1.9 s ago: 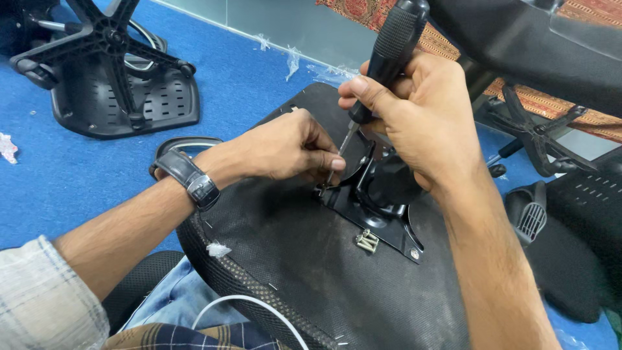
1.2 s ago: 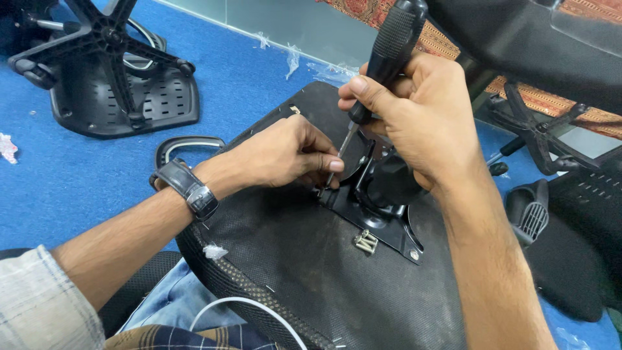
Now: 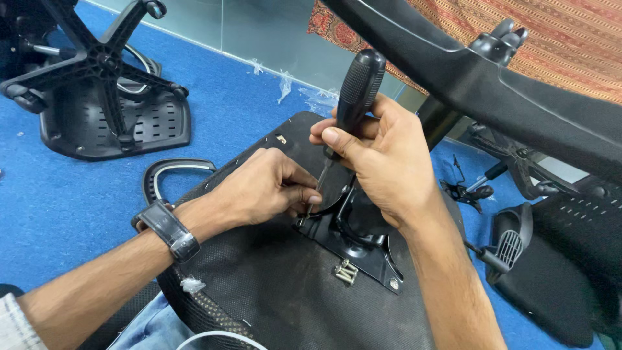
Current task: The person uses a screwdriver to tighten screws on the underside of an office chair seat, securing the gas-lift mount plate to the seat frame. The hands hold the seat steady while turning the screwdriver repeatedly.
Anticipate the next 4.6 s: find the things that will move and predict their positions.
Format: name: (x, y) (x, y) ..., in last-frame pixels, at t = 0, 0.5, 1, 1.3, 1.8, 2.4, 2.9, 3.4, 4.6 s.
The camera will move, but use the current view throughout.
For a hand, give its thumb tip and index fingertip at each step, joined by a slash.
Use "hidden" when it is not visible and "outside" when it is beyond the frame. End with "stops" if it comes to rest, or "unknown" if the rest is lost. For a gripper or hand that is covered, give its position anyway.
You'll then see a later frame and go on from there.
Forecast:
black-handled screwdriver: (348, 119) (349, 119) (348, 113) (351, 117) (355, 113) (352, 117) (361, 123) (352, 115) (334, 118)
left hand: (319, 198)/(317, 200) (316, 199)/(313, 206) (316, 201)/(317, 204) (315, 202)/(319, 206) (318, 202)/(324, 205) (316, 203)/(322, 210) stops
right hand: (328, 129)/(333, 114) (318, 139)/(347, 124) (326, 140)/(351, 129) (324, 134)/(329, 108) (333, 126)/(339, 103) (327, 132)/(335, 106) (328, 134)/(339, 108) (326, 130)/(331, 105) (325, 143)/(335, 121)

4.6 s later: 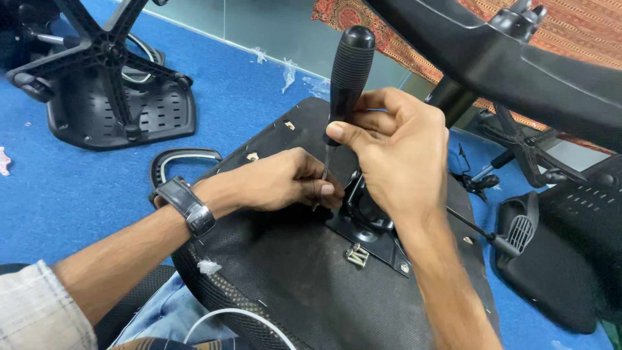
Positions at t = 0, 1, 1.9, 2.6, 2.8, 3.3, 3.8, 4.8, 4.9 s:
black-handled screwdriver: (342, 105) (360, 109) (360, 102) (359, 113) (360, 106) (358, 104) (385, 112) (364, 106) (365, 106)
right hand: (334, 129)/(344, 107) (335, 134)/(357, 121) (346, 124)/(349, 97) (337, 135)/(329, 104) (325, 126)/(345, 116) (341, 124)/(348, 102) (336, 105)/(360, 121) (338, 111)/(355, 122) (339, 111)/(353, 123)

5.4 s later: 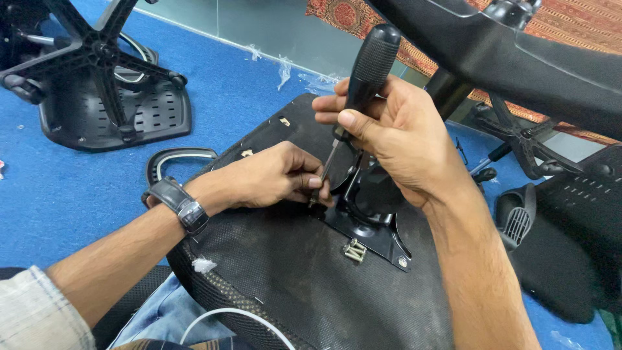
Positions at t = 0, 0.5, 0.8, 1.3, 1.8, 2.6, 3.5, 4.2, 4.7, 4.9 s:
black-handled screwdriver: (357, 99) (355, 102) (352, 100) (345, 95) (341, 97) (339, 97) (343, 95) (359, 101) (344, 97) (348, 99)
left hand: (325, 179)/(323, 198) (334, 182)/(326, 195) (333, 178)/(329, 193) (332, 178)/(332, 193) (330, 181)/(331, 195) (331, 183)/(333, 197) stops
right hand: (339, 111)/(339, 89) (319, 118)/(332, 91) (317, 114)/(335, 94) (328, 114)/(336, 89) (326, 112)/(328, 83) (322, 117)/(343, 97) (333, 113)/(330, 92) (336, 119)/(350, 99) (337, 117)/(342, 86) (333, 116)/(343, 83)

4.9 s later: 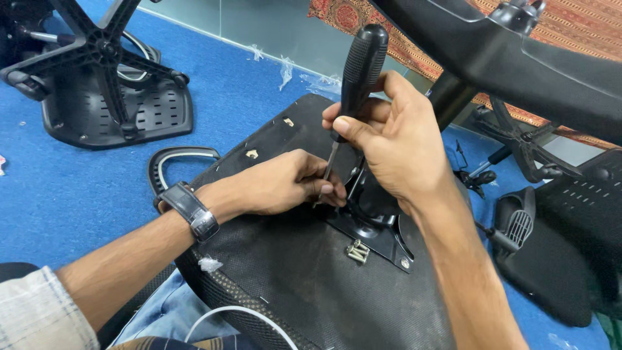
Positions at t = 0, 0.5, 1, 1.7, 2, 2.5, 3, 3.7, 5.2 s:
black-handled screwdriver: (352, 101) (372, 105) (372, 106) (360, 104) (358, 102) (360, 104) (351, 103) (360, 106) (363, 109)
left hand: (332, 188)/(339, 197) (327, 177)/(342, 187) (333, 174)/(338, 191) (343, 172)/(338, 183) (342, 168)/(340, 173) (341, 169)/(333, 169) (337, 168)/(339, 175) stops
right hand: (337, 117)/(347, 85) (347, 112)/(354, 102) (349, 110)/(357, 101) (333, 122)/(341, 112) (324, 120)/(340, 107) (330, 121)/(358, 107) (328, 126)/(355, 115) (323, 138)/(347, 116) (332, 135)/(345, 107)

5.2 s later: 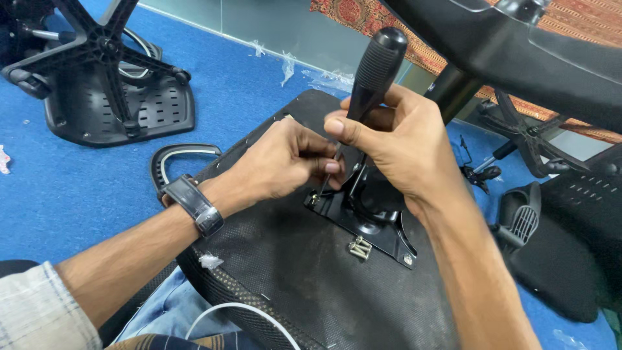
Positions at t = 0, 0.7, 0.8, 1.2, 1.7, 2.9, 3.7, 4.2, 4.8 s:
left hand: (337, 166)/(339, 175) (338, 169)/(334, 178) (339, 168)/(337, 177) (335, 167)/(334, 178) (334, 169)/(333, 181) (342, 167)/(337, 173) (337, 157)/(335, 151) (338, 162)/(341, 177) (345, 164)/(344, 169)
right hand: (330, 128)/(343, 100) (341, 129)/(347, 92) (342, 130)/(345, 92) (340, 127)/(349, 101) (342, 125)/(351, 96) (337, 122)/(364, 105) (340, 120)/(352, 92) (337, 124)/(356, 99) (331, 121)/(351, 96)

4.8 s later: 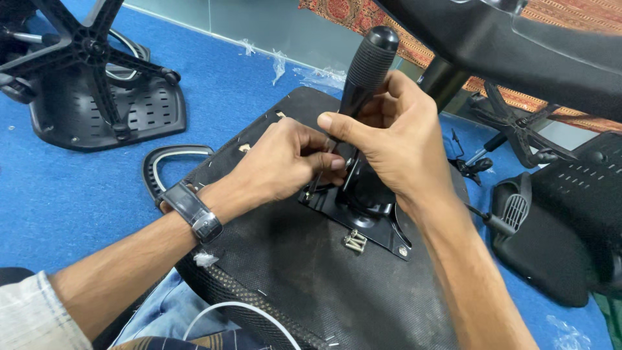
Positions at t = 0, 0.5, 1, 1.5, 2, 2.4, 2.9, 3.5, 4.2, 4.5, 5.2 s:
left hand: (340, 161)/(339, 166) (337, 161)/(341, 174) (333, 162)/(340, 175) (331, 160)/(338, 171) (333, 164)/(339, 176) (332, 163)/(333, 179) (332, 167)/(334, 181) (331, 166)/(332, 180) (329, 167)/(335, 182) (338, 166)/(338, 172) (340, 168)/(341, 175)
right hand: (325, 117)/(344, 92) (325, 117)/(349, 98) (324, 116)/(349, 107) (329, 117)/(352, 106) (330, 121)/(338, 101) (340, 119)/(340, 83) (333, 123)/(344, 84) (341, 118)/(342, 83) (341, 116)/(342, 88) (331, 119)/(356, 104) (348, 114)/(352, 89)

